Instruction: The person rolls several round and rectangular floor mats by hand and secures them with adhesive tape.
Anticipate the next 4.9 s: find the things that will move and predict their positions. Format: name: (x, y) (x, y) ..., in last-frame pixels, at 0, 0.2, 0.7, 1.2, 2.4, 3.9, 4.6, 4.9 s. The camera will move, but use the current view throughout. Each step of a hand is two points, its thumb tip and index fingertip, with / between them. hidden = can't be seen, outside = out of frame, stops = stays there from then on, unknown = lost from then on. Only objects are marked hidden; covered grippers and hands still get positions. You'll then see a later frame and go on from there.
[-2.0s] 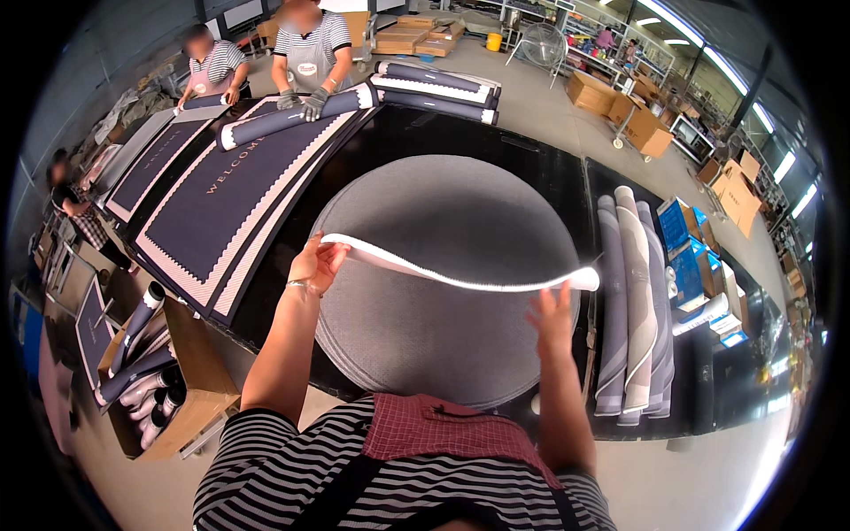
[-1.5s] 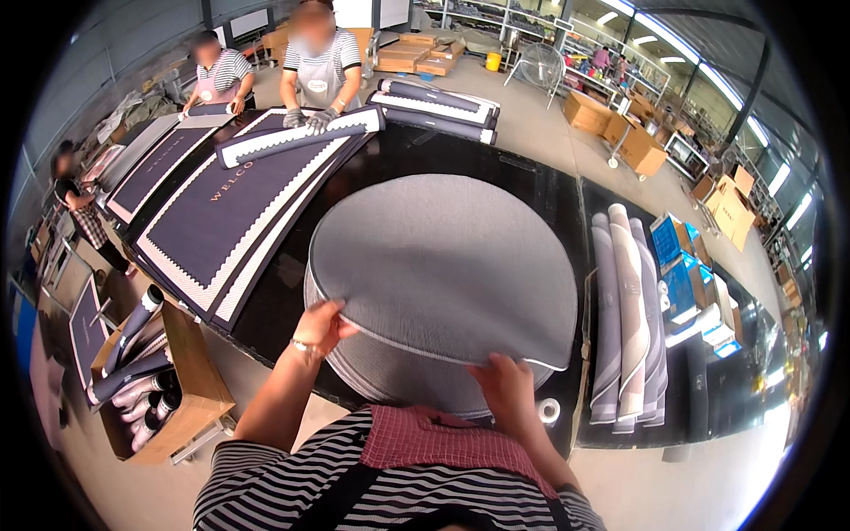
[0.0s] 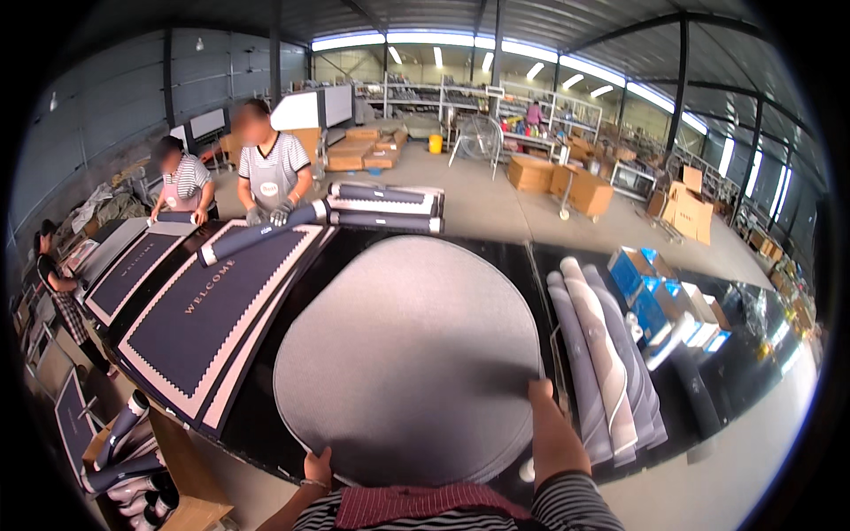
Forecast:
round gray-backed floor mat: (412, 361) (405, 376) (406, 372) (403, 378) (395, 375) stops
left hand: (327, 448)/(325, 445) (333, 455)/(332, 456) (348, 455)/(348, 467) (371, 470)/(370, 481) (386, 447)/(388, 430) (395, 454)/(390, 454) (403, 457)/(396, 453) (404, 453)/(397, 448)
right hand: (526, 378)/(532, 381) (527, 375)/(533, 376) (527, 413)/(528, 408) (460, 468)/(447, 479) (409, 455)/(409, 428) (417, 461)/(414, 456) (421, 457)/(427, 452) (419, 457)/(434, 450)

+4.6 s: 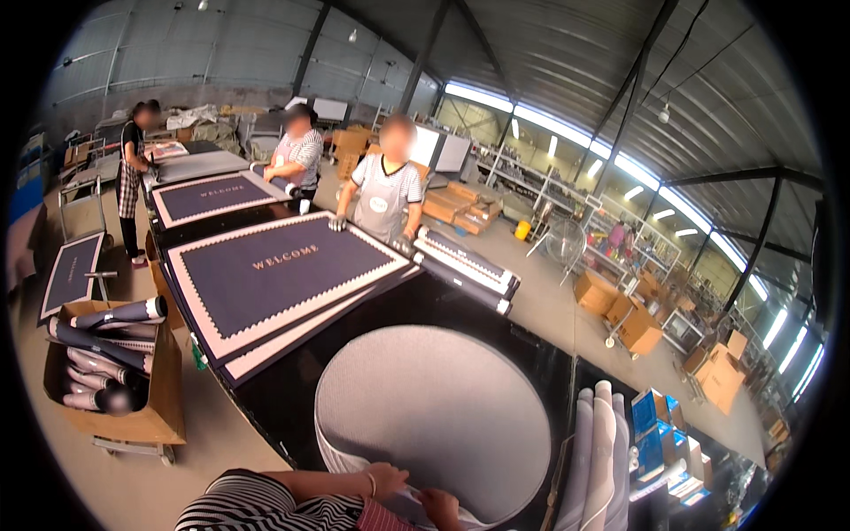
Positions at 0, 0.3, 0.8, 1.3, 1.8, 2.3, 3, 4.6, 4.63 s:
left hand: (404, 487)/(399, 481) (407, 484)/(403, 477) (396, 493)/(395, 486) (398, 494)/(396, 484) (401, 492)/(398, 483) (409, 481)/(399, 473) (411, 473)/(400, 462) (430, 447)/(426, 439) (431, 448)/(430, 439)
right hand: (417, 495)/(423, 493) (416, 493)/(431, 494) (416, 493)/(431, 493) (420, 504)/(425, 494) (421, 502)/(427, 490) (426, 488)/(434, 484) (433, 486)/(443, 485) (450, 462)/(457, 458) (451, 461)/(458, 457)

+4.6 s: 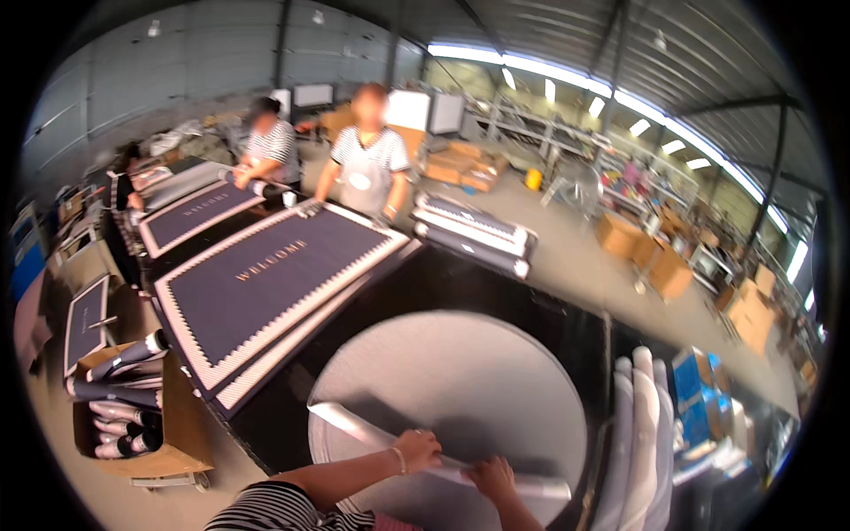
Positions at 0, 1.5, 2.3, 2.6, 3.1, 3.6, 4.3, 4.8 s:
round gray-backed floor mat: (449, 418) (466, 411) (476, 363) (474, 356) (455, 498) (452, 479) (463, 490) (448, 489)
left hand: (438, 465)/(436, 453) (458, 395)/(447, 394) (469, 369)/(468, 349) (457, 368)/(463, 344) (410, 499)/(420, 471) (413, 491)/(429, 456) (408, 493)/(425, 466) (413, 495)/(425, 472)
right hand: (464, 473)/(472, 466) (473, 410)/(479, 402) (485, 360)/(490, 360) (479, 373)/(488, 351) (449, 502)/(452, 481) (448, 496)/(459, 466) (486, 503)/(496, 484) outside

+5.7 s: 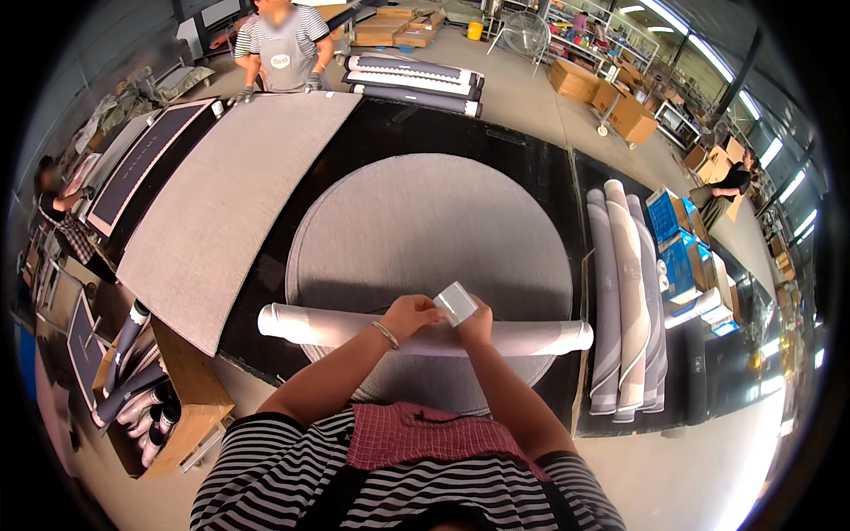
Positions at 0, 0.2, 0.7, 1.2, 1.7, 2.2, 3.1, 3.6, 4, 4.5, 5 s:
round gray-backed floor mat: (428, 336) (428, 336) (426, 346) (422, 347) (409, 325) (421, 291) (433, 247) (438, 343) (437, 310) (436, 263) (441, 249)
roll of clear tape: (456, 304) (461, 306) (459, 335) (451, 339) (455, 289) (438, 289) (431, 238) (448, 377) (435, 295) (431, 262) (412, 286)
left hand: (439, 314)/(437, 312) (438, 310)/(436, 312) (421, 326)/(424, 328) (430, 330)/(428, 329) (433, 339)/(427, 312) (423, 316)/(420, 290) (414, 268)/(413, 229) (422, 357)/(414, 329) (420, 349)/(412, 302) (419, 287)/(414, 242) (406, 269)/(402, 243)
right hand: (454, 303)/(455, 299) (458, 302)/(457, 298) (453, 329)/(459, 315) (449, 332)/(454, 317) (454, 287)/(452, 278) (439, 287)/(438, 271) (426, 240)/(426, 224) (434, 367)/(434, 347) (427, 298)/(429, 279) (427, 264)/(428, 248) (411, 291)/(414, 274)

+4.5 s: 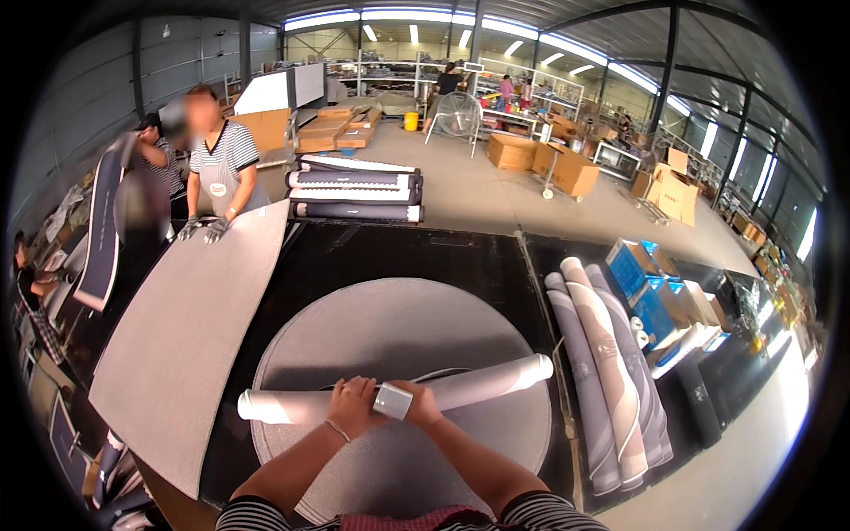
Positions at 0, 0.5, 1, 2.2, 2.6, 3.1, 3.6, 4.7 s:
round gray-backed floor mat: (398, 398) (400, 383) (390, 468) (387, 420) (396, 479) (394, 419) (391, 397) (410, 408)
roll of clear tape: (392, 401) (375, 430) (410, 474) (410, 447) (424, 483) (412, 441) hidden (395, 422)
left hand: (386, 424)/(373, 380) (370, 409)/(360, 383) (390, 484)/(374, 451) (389, 439)/(374, 415) (399, 489)/(390, 460) (390, 428)/(386, 391) (386, 412)/(380, 378) (386, 426)/(386, 383)
right hand: (390, 401)/(388, 385) (377, 434)/(377, 416) (400, 474)/(397, 457) (398, 456)/(399, 437) (411, 485)/(408, 466) (398, 441)/(398, 423) (393, 423)/(392, 404) (392, 419)/(390, 403)

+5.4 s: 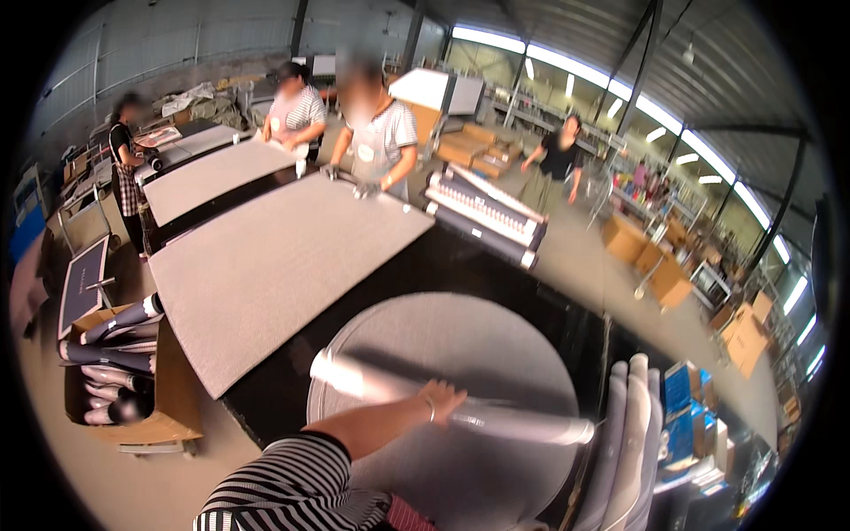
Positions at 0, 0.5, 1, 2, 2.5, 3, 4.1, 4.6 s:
round gray-backed floor mat: (452, 408) (484, 357) (669, 394) (622, 463) stops
roll of clear tape: (491, 496) outside stops
round gray-backed floor mat: (445, 425) (445, 425) (445, 425) (439, 415) (445, 414) (447, 418) (474, 394) (446, 406)
left hand: (444, 429)/(460, 396) (487, 390)/(482, 369) (518, 485)/(536, 449) (321, 446)/(310, 429) (328, 433)/(323, 430) (347, 430)/(351, 443) (364, 344)/(387, 353) (347, 406)/(358, 414)
right hand: (542, 511)/(545, 509) (489, 519)/(527, 497) (595, 529)/(628, 516) (526, 523)/(528, 518) outside/(494, 529) (489, 525)/(489, 522) (504, 502)/(496, 491) (465, 514)/(458, 513)

